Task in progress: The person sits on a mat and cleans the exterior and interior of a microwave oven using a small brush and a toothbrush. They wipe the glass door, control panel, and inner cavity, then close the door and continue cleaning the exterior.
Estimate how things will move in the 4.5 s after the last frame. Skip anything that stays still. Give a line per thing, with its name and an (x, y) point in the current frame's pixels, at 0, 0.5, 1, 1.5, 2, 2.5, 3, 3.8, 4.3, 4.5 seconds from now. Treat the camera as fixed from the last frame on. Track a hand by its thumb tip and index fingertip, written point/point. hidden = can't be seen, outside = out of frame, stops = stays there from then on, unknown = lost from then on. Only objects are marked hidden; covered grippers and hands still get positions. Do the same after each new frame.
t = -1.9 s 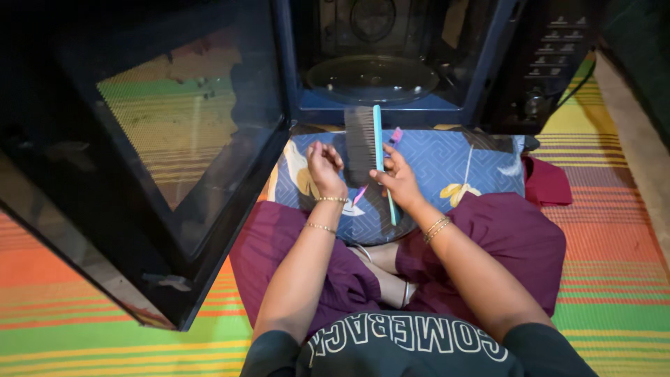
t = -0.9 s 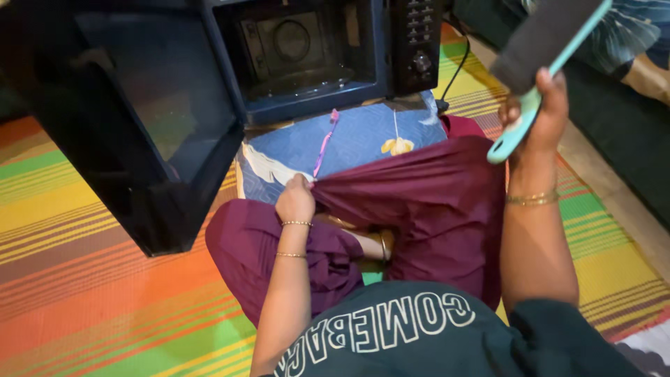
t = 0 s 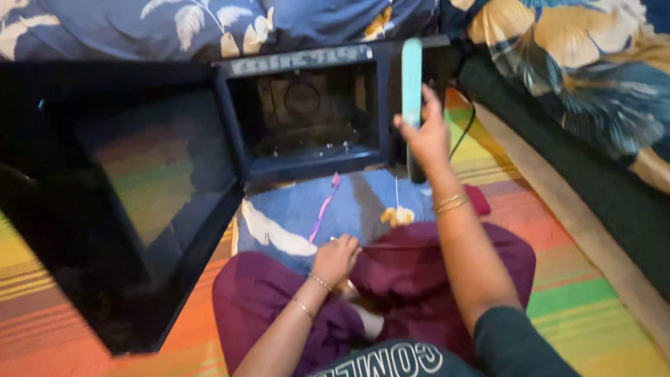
mint green dusting brush: (411, 99) (382, 126) (374, 122) (371, 138) (376, 132) (370, 132) (362, 134) (375, 136) (333, 170) (313, 193)
left hand: (359, 250)/(353, 247) (356, 179)/(349, 159) (353, 191)/(348, 167) (353, 191)/(348, 167) (352, 192)/(347, 167) (351, 190)/(346, 166) (350, 190)/(344, 166) (336, 198)/(309, 175) (296, 192)/(267, 186) (283, 193)/(266, 191)
right hand: (397, 122)/(425, 87) (381, 153)/(387, 121) (375, 145)/(380, 116) (373, 154)/(385, 130) (370, 151)/(386, 128) (365, 150)/(382, 127) (360, 158)/(374, 133) (371, 160)/(384, 137) (344, 189)/(347, 165) (333, 204)/(324, 181)

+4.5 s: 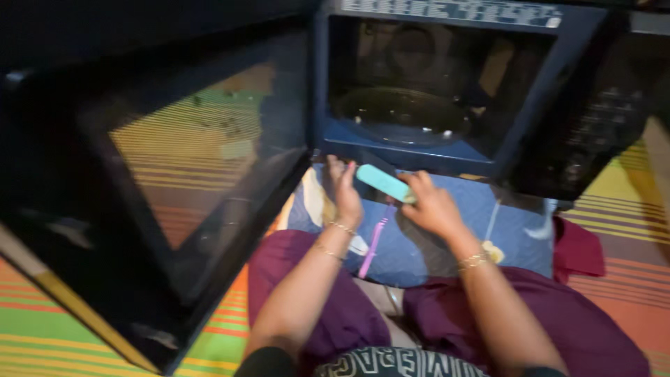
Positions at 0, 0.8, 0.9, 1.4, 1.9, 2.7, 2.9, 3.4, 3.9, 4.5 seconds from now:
mint green dusting brush: (387, 183) (329, 98) (328, 114) (331, 146) (413, 161) (357, 169) (387, 162) (483, 165) (347, 47) (536, 90)
left hand: (351, 168)/(332, 156) (318, 173)/(328, 164) (317, 172)/(329, 164) (315, 171)/(332, 156) (315, 172)/(330, 162) (334, 174)/(362, 163) (334, 176)/(357, 166) (340, 175)/(357, 165) (345, 177)/(365, 161) (421, 221)/(403, 174)
right hand: (407, 204)/(406, 174) (321, 131)/(337, 84) (325, 146)/(337, 100) (340, 175)/(336, 134) (418, 191)/(429, 151) (376, 197)/(376, 167) (394, 190)/(403, 156) (466, 189)/(500, 166) (337, 84)/(361, 52) (502, 102)/(520, 98)

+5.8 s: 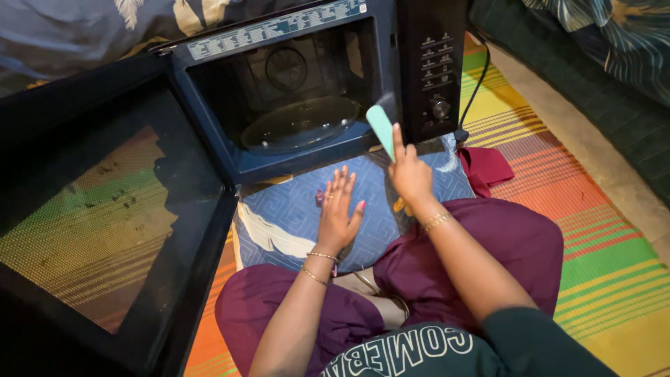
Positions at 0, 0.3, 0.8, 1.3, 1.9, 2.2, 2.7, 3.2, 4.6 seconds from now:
mint green dusting brush: (383, 134) (395, 118) (345, 142) (387, 111) (380, 116) (343, 140) (376, 113) (383, 108) (503, 85)
pink and purple toothbrush: (328, 236) (328, 236) (328, 236) (328, 236) (328, 236) (328, 236) (328, 236) (328, 236) (384, 127)
left hand: (362, 202)/(352, 173) (324, 186)/(307, 161) (312, 179)/(286, 160) (314, 183)/(289, 163) (314, 183)/(290, 164) (311, 181)/(289, 163) (314, 181)/(293, 162) (314, 200)/(300, 194) (381, 133)/(380, 131)
right hand: (393, 163)/(398, 124) (393, 142)/(409, 112) (362, 158)/(364, 138) (389, 134)/(404, 113) (381, 140)/(394, 118) (356, 158)/(359, 131) (373, 139)/(390, 114) (383, 135)/(397, 111) (496, 98)/(492, 97)

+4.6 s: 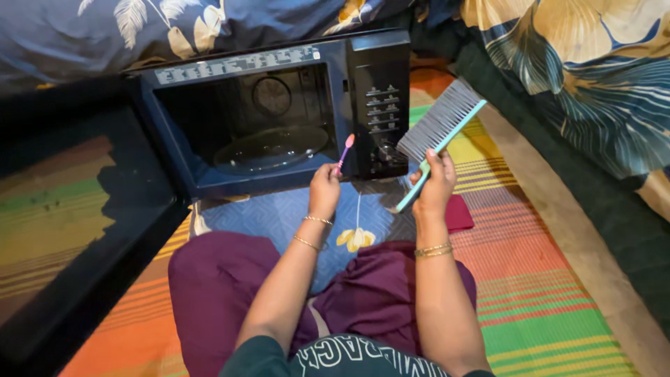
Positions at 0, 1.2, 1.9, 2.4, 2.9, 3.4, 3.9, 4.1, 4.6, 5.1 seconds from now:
mint green dusting brush: (440, 138) (388, 138) (372, 142) (370, 144) (370, 142) (376, 143) (351, 146) (338, 97) (265, 52) (136, 92)
pink and purple toothbrush: (340, 162) (334, 219) (318, 225) stops
left hand: (337, 167)/(338, 166) (332, 221)/(331, 219) (321, 299)/(317, 297) (329, 301)/(328, 299) (306, 305)/(300, 297) (344, 306)/(338, 302) (292, 195)/(288, 168) (302, 194)/(289, 165) (301, 190)/(280, 158) (185, 168)/(172, 157)
right hand: (432, 149)/(431, 148) (374, 163)/(382, 149) (363, 168)/(375, 148) (363, 169)/(374, 149) (362, 168)/(372, 148) (366, 169)/(380, 148) (342, 168)/(361, 142) (330, 131)/(345, 102) (269, 91)/(271, 48) (157, 130)/(142, 87)

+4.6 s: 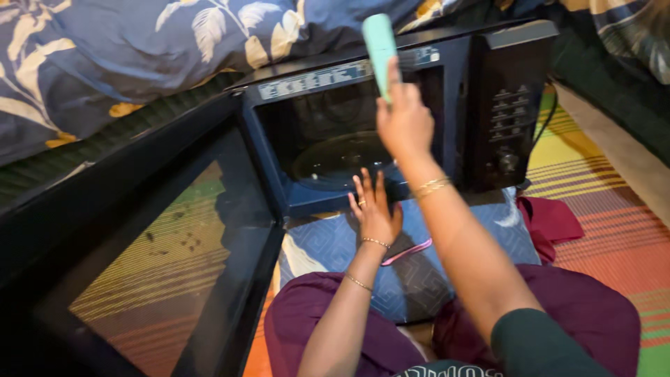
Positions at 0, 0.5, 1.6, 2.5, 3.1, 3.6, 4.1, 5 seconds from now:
mint green dusting brush: (383, 61) (254, 116) (456, 74) (276, 112) (374, 84) (461, 80) (473, 156) (462, 162)
pink and purple toothbrush: (415, 249) (415, 249) (415, 249) (415, 249) (415, 249) (415, 249) (415, 249) (439, 248)
left hand: (400, 203)/(376, 171) (289, 190)/(270, 178) (314, 179)/(303, 162) (294, 186)/(289, 165) (350, 188)/(341, 170) (408, 206)/(395, 182) (420, 215)/(408, 193) (441, 255)/(443, 243)
right hand: (379, 102)/(395, 56) (270, 155)/(263, 111) (437, 112)/(464, 71) (287, 155)/(288, 112) (379, 127)/(388, 82) (445, 119)/(474, 77) (463, 191)/(484, 157) (455, 192)/(470, 162)

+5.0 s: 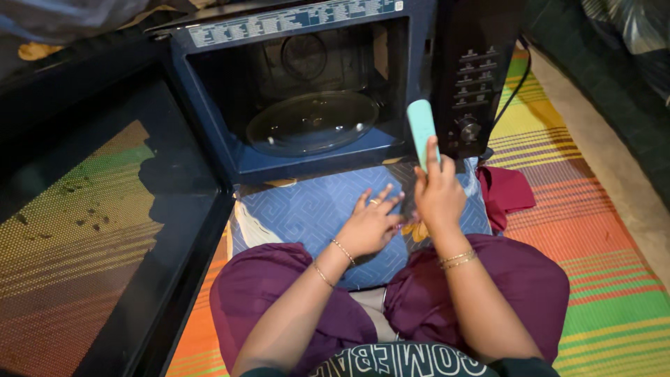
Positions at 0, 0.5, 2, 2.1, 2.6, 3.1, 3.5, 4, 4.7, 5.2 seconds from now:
mint green dusting brush: (424, 137) (405, 154) (397, 158) (403, 159) (392, 152) (402, 79) (425, 78) (421, 143) (437, 66) (423, 119)
pink and purple toothbrush: (398, 226) (386, 286) stops
left hand: (397, 234)/(401, 222) (351, 193)/(345, 176) (379, 206)/(368, 173) (391, 215)/(382, 182) (390, 207)/(368, 174) (409, 137)/(391, 107) (417, 128)/(406, 105) (409, 185)/(401, 161) (432, 122)/(413, 94) (416, 165)/(398, 138)
right hand: (415, 170)/(432, 138) (402, 188)/(415, 151) (391, 187)/(408, 157) (393, 189)/(416, 160) (388, 196)/(407, 161) (454, 161)/(476, 140) (450, 160)/(457, 145) (431, 162)/(432, 152) (426, 163)/(424, 153) (435, 158)/(428, 150)

